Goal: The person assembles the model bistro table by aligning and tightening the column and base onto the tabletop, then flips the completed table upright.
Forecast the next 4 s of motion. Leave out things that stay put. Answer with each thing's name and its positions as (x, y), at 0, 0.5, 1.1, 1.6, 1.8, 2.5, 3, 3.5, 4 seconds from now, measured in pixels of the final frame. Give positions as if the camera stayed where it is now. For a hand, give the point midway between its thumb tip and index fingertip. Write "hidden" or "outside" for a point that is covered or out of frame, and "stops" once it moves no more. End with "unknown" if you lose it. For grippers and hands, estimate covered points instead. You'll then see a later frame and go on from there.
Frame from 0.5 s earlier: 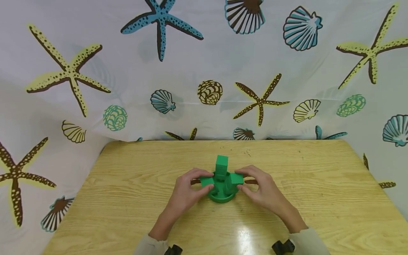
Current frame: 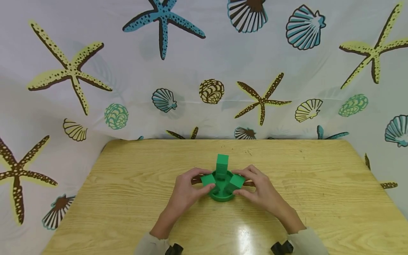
green three-legged model table: (222, 187) (222, 186) (222, 186) (222, 190) (222, 189) (225, 165) (227, 170) (227, 172) (228, 174)
green block-shaped table leg: (235, 183) (235, 183) (235, 184) (235, 188) (234, 183) (240, 153) (240, 155) hidden hidden
left hand: (202, 174) (202, 174) (202, 173) (202, 181) (202, 180) (199, 165) (201, 165) stops
right hand: (220, 176) (218, 176) (219, 178) (218, 183) (218, 182) (224, 168) (228, 168) stops

